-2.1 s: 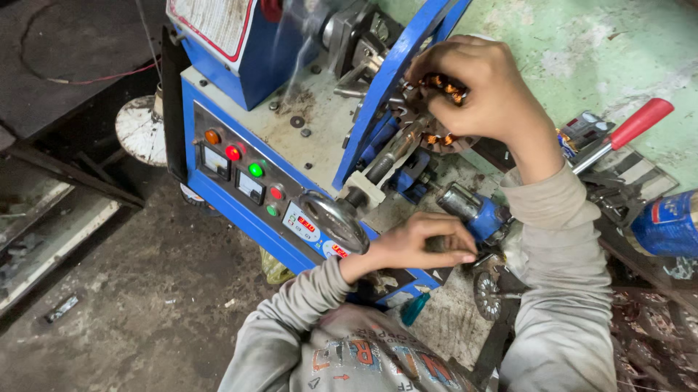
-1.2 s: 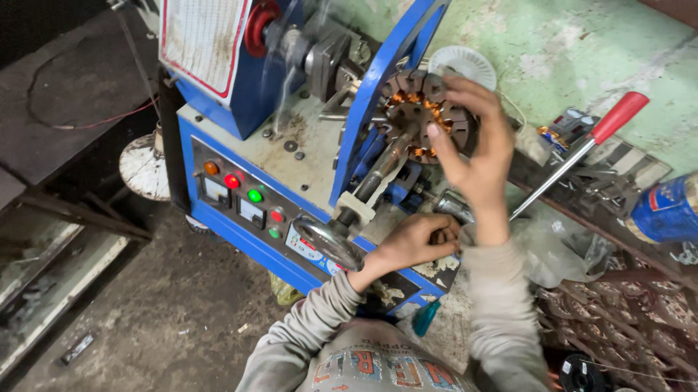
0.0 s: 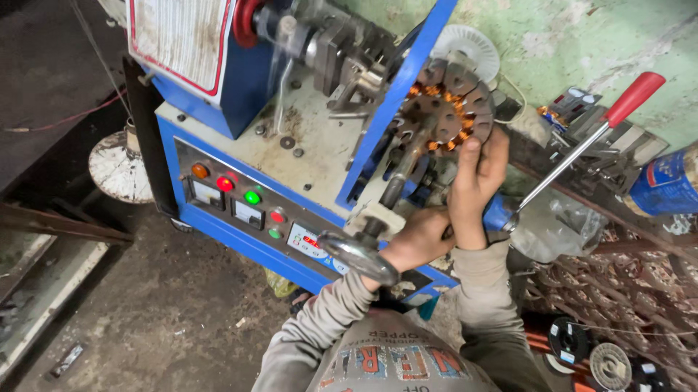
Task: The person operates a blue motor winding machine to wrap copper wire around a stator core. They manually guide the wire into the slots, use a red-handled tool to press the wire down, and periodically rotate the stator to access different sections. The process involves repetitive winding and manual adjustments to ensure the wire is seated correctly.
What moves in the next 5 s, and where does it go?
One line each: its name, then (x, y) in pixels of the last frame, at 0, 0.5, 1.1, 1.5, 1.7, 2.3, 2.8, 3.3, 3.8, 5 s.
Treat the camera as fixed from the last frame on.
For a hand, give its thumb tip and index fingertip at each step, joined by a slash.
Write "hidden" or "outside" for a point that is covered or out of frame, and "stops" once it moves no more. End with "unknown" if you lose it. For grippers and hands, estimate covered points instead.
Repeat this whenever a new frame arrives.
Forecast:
left hand: (457, 235)/(455, 224) (458, 237)/(456, 228) (460, 247)/(460, 228) (463, 248)/(459, 227) (466, 247)/(460, 227) (462, 244)/(466, 218) (465, 242)/(464, 235) (464, 238)/(467, 230) stops
right hand: (473, 141)/(480, 121) (476, 142)/(485, 121) (443, 124)/(468, 101) (438, 139)/(460, 111) (438, 140)/(456, 116) (445, 133)/(459, 103) (448, 139)/(467, 107) (437, 148)/(475, 112) (433, 153)/(477, 121) (434, 157)/(443, 144)

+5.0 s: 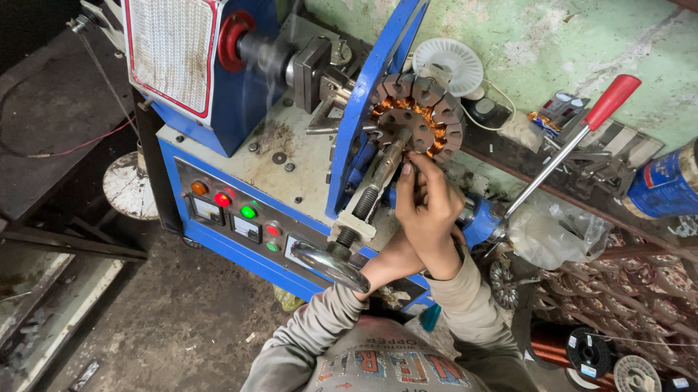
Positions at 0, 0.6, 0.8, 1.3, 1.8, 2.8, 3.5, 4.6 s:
right hand: (409, 168)/(415, 155) (412, 166)/(416, 157) (411, 164)/(415, 159) (407, 165)/(414, 161) (408, 165)/(415, 165) (411, 165)/(418, 160) (433, 130)/(452, 107) (428, 140)/(446, 122)

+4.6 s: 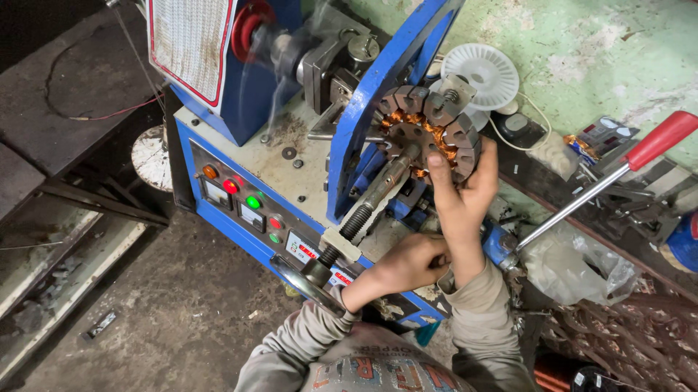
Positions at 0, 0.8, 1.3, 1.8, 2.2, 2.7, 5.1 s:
round stator core with copper windings: (428, 135) (425, 133) (424, 132) (422, 133) (422, 133) (424, 133) (467, 146)
bent metal winding flyer arm: (285, 53) (285, 53) (285, 53) (285, 53) (285, 53) (280, 55) (310, 67)
left hand: (445, 266)/(447, 258) (446, 268)/(448, 258) (445, 266)/(448, 258) (446, 266)/(451, 255) (449, 262)/(449, 251) (262, 80)/(267, 30) (418, 170)/(440, 156)
right hand: (435, 155)/(458, 137) (432, 154)/(454, 136) (431, 152)/(455, 132) (429, 152)/(454, 127) (429, 154)/(456, 124) (434, 157)/(463, 124) unknown

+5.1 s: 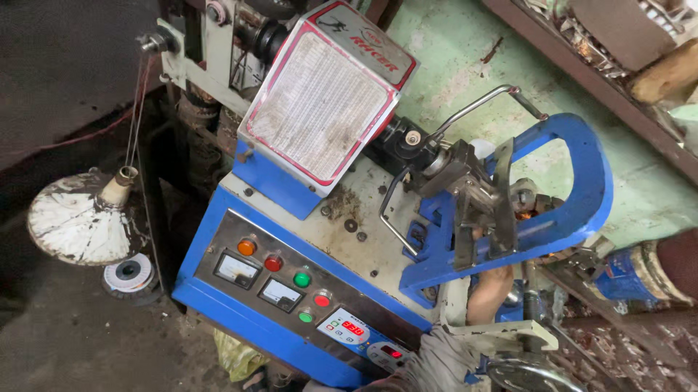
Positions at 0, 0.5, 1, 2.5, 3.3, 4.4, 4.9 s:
round stator core with copper windings: (542, 218) (542, 218) (542, 218) (542, 218) (560, 241) (573, 252) (576, 259)
red-handled metal lever: hidden (629, 388) outside outside outside stops
left hand: (494, 245)/(503, 233) (473, 222)/(484, 216) (462, 219)/(475, 215) (491, 236)/(483, 225) (506, 245)/(497, 230) (503, 242)/(496, 228) (533, 301)/(512, 277)

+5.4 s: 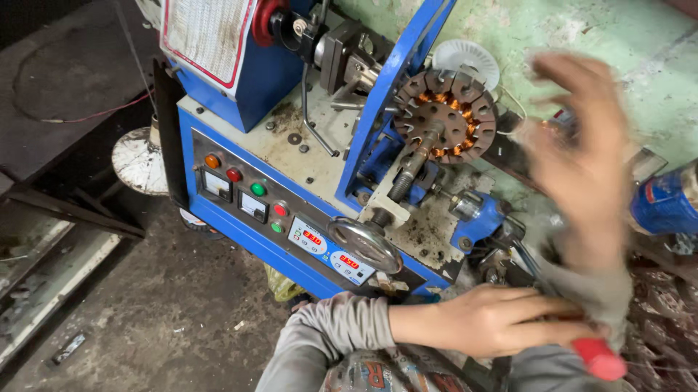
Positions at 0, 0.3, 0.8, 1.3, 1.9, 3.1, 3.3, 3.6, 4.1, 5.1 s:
red-handled metal lever: (562, 310) (577, 294) (576, 156) stops
left hand: (551, 338)/(589, 329) (571, 309)/(602, 286) (400, 162)/(398, 157) (397, 119)/(397, 103) (394, 119)/(395, 104) (395, 122)/(401, 111) (395, 121)/(401, 106) (396, 123)/(400, 112) (392, 130)/(396, 123) (410, 245)/(408, 222)
right hand: (519, 133)/(543, 68) (617, 291)/(618, 269) (504, 192)/(521, 189) (425, 88)/(433, 64) (422, 86)/(435, 59) (420, 89)/(437, 68) (415, 80)/(430, 61) (427, 71)/(429, 62) (461, 20)/(461, 36) (434, 113)/(411, 107)

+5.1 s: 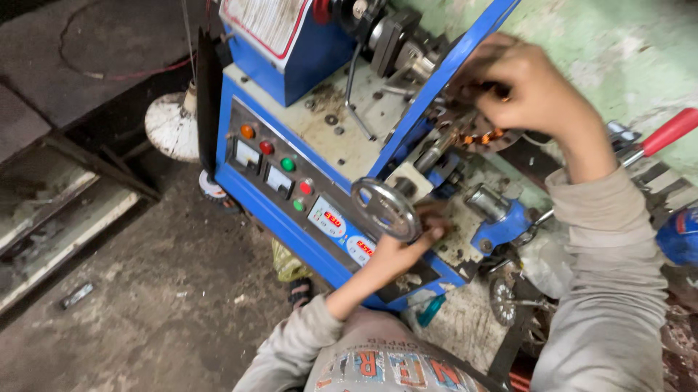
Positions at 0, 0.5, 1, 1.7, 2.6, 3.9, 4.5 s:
round stator core with copper windings: (480, 109) hidden hidden (483, 102) (481, 101) (468, 103) (470, 99)
left hand: (435, 229)/(435, 207) (294, 223)/(288, 207) (301, 226)/(302, 210) (388, 249)/(400, 235) (455, 215)/(469, 206) (456, 215)/(459, 205) (455, 213)/(461, 205)

